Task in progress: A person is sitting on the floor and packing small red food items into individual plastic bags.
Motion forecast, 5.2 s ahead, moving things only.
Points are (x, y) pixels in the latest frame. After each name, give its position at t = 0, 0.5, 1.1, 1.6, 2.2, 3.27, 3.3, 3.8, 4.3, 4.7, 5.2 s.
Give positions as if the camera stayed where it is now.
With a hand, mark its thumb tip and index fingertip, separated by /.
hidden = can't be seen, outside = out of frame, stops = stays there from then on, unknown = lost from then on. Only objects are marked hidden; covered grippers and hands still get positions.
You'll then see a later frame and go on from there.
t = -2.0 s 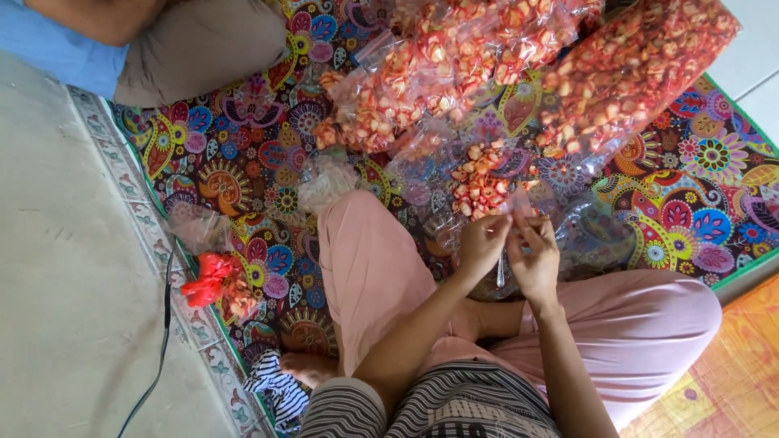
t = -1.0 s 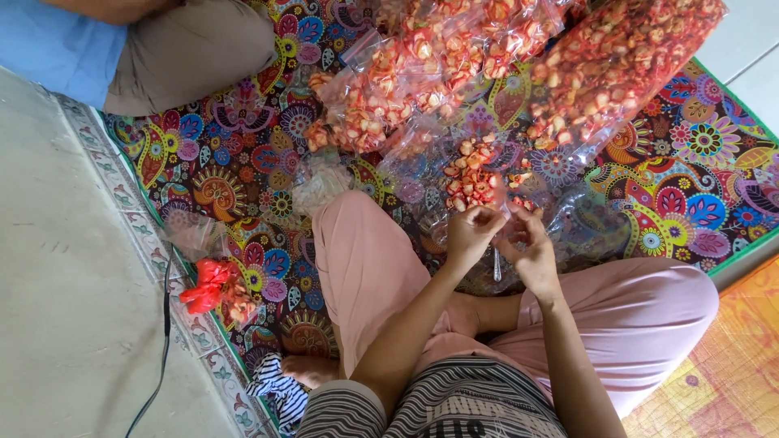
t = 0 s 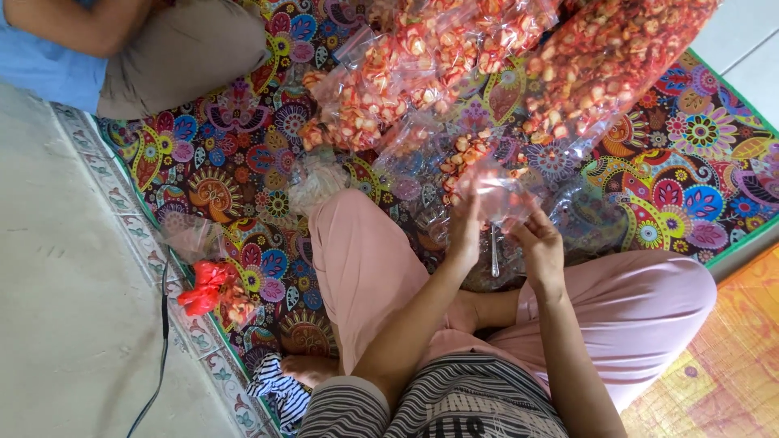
small clear zip bag: (497, 195) (466, 190) (443, 188) (418, 194) (417, 192) (421, 196) (421, 196) (475, 208) (471, 203) (457, 230) (454, 227)
metal spoon: (494, 248) (494, 248) (494, 248) (512, 239) (535, 213) (511, 206) (511, 206) (509, 207) (519, 193) (535, 138) (517, 142)
left hand: (474, 186)/(479, 183) (491, 185)/(482, 169) (471, 181)/(453, 172) (432, 186)/(430, 184) (438, 188)/(435, 183) (433, 184)/(447, 191) (434, 184)/(451, 193) (451, 180)/(479, 179) (454, 180)/(470, 189) (446, 208)/(457, 214) (444, 204)/(454, 205)
right hand: (513, 224)/(525, 190) (488, 227)/(493, 222) (496, 229)/(499, 221) (516, 249)/(521, 240) (565, 215)/(565, 208) (547, 204)/(552, 199) (550, 204)/(554, 199) (552, 200)/(553, 193) (567, 209)/(560, 212) (567, 153)/(570, 151) (532, 149)/(529, 144)

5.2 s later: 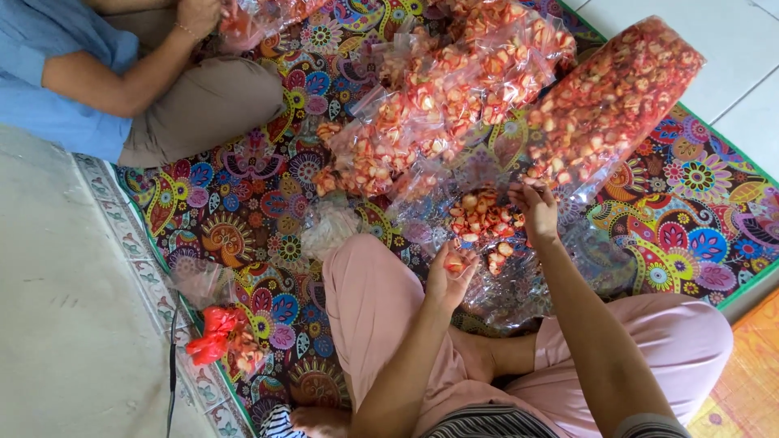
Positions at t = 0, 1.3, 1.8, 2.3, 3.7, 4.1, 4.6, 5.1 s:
small clear zip bag: (454, 262) (448, 255) (448, 255) (444, 255) (482, 237) (484, 236) (466, 233) (457, 243)
metal spoon: (517, 185) (538, 212) (546, 224) (574, 228) (526, 234) (511, 256) (553, 240) (560, 258)
left hand: (444, 239)/(454, 239) (438, 234)/(445, 235) (439, 232)/(450, 242) (438, 236)/(446, 239) (459, 215)/(483, 222) (467, 210)/(483, 218) (451, 211)/(459, 221) (441, 217)/(453, 228)
right hand: (529, 185)/(525, 180) (570, 204)/(569, 192) (572, 223)/(570, 219) (604, 243)/(606, 231) (573, 253)/(565, 239) (535, 271)/(526, 264) (595, 252)/(586, 241) (600, 257)/(598, 246)

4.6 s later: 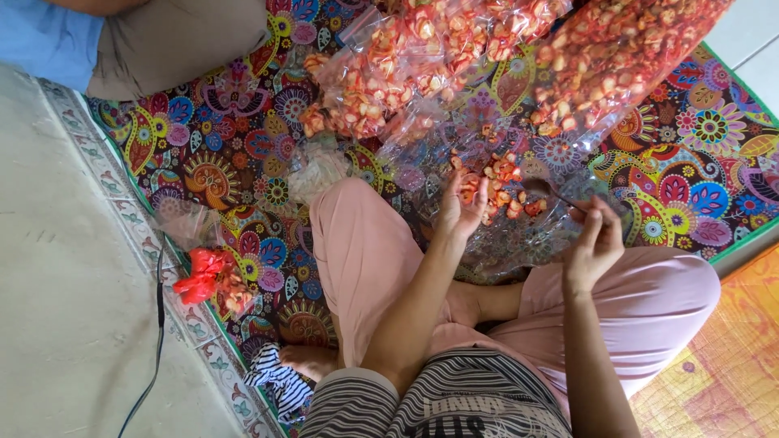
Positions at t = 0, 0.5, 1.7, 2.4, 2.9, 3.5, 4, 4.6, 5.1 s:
small clear zip bag: (467, 193) (458, 204) (477, 198) (483, 196) (482, 194) (468, 191) (485, 194) (499, 185) (507, 203)
metal spoon: (556, 197) (562, 218) (541, 192) (516, 198) (507, 212) (523, 210) (519, 207) (515, 222) (515, 222)
left hand: (454, 171)/(461, 181) (442, 177)/(454, 188) (456, 174)/(477, 182) (462, 173)/(483, 182) (469, 167)/(480, 183) (460, 172)/(467, 181) (476, 175)/(480, 181) (474, 178)/(458, 171) (509, 190)/(502, 190)
right hand: (599, 210)/(591, 198) (602, 218)/(602, 206) (592, 192)/(590, 181) (552, 222)/(544, 212) (533, 230)/(522, 222) (521, 224)/(518, 211) (499, 228)/(503, 213) (524, 202)/(524, 202) (529, 196)/(527, 190)

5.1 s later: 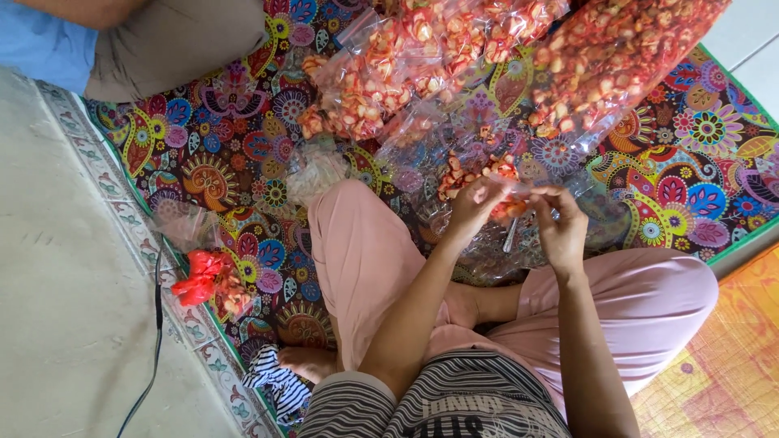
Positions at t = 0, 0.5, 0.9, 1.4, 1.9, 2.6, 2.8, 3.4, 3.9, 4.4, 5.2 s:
small clear zip bag: (510, 202) (509, 213) (502, 206) (509, 210) (507, 212) (509, 211) (509, 211) (513, 216) (507, 225) (507, 225) (498, 243)
left hand: (512, 190)/(505, 189) (518, 189)/(509, 190) (500, 178)/(496, 178) (507, 204)/(503, 204) (498, 201)/(496, 200) (497, 199)/(496, 199) (505, 206)/(501, 202) (508, 210)/(504, 206) (503, 214)/(499, 211) (504, 233)/(502, 231) (492, 238)/(488, 231)
right hand: (532, 196)/(530, 190) (532, 196)/(542, 179) (520, 214)/(518, 211) (511, 211)/(513, 207) (525, 210)/(524, 212) (525, 209)/(522, 212) (524, 210)/(522, 212) (511, 212)/(510, 212) (510, 223)/(511, 224) (509, 238)/(504, 241) (528, 238)/(526, 257)

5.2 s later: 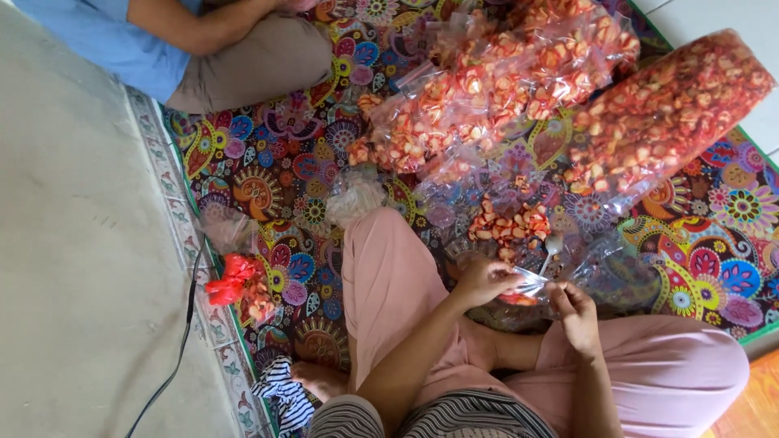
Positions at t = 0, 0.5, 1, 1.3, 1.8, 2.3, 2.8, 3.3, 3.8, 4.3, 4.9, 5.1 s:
small clear zip bag: (522, 287) (475, 230) (428, 120) (456, 127) stops
small clear zip bag: hidden hidden hidden hidden hidden hidden hidden hidden (343, 192) (342, 193) (357, 195) (481, 225)
left hand: (514, 281)/(511, 274) (459, 230)/(457, 228) (417, 130)/(420, 132) (407, 148)/(390, 136) (361, 234)/(367, 213) (363, 202)/(357, 203) (369, 211)/(365, 191) (367, 215)/(373, 199) (370, 212)/(342, 190) (360, 210)/(348, 206) (365, 188)/(369, 177) (490, 238)/(480, 232)
right hand: (551, 286)/(547, 305) (572, 278)/(565, 285) (571, 274)/(563, 283) (568, 274)/(560, 280) (557, 276)/(550, 284) (556, 276)/(548, 285) (553, 278)/(544, 287) (550, 279)/(543, 287) (551, 279)/(543, 287) (550, 278)/(542, 287) (547, 282)/(540, 283) (545, 283)/(537, 275)

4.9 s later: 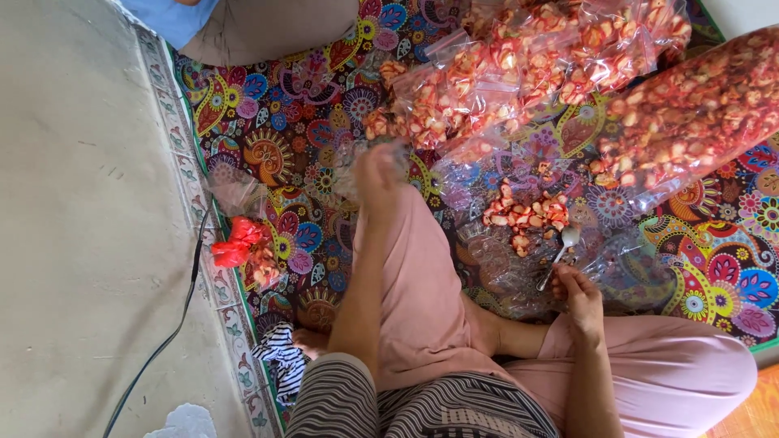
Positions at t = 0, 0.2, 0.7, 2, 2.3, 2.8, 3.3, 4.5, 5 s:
small clear zip bag: (380, 161) (503, 205) (534, 265) (539, 246) (540, 249) (544, 254) (549, 248) (465, 202) (461, 201)
left hand: (388, 154)/(393, 143) (511, 219)/(500, 212) (542, 281)/(535, 270) (543, 260)/(535, 259) (542, 263)/(540, 257) (536, 263)/(542, 246) (548, 243)/(531, 239) (495, 204)/(484, 193) (489, 200)/(478, 188)
right hand: (562, 269)/(554, 270) (561, 270)/(553, 261) (547, 272)/(547, 270) (536, 266)/(547, 250) (548, 266)/(563, 251) (547, 263)/(542, 268) (548, 262)/(547, 254) (555, 269)/(564, 276) (560, 271)/(567, 280)

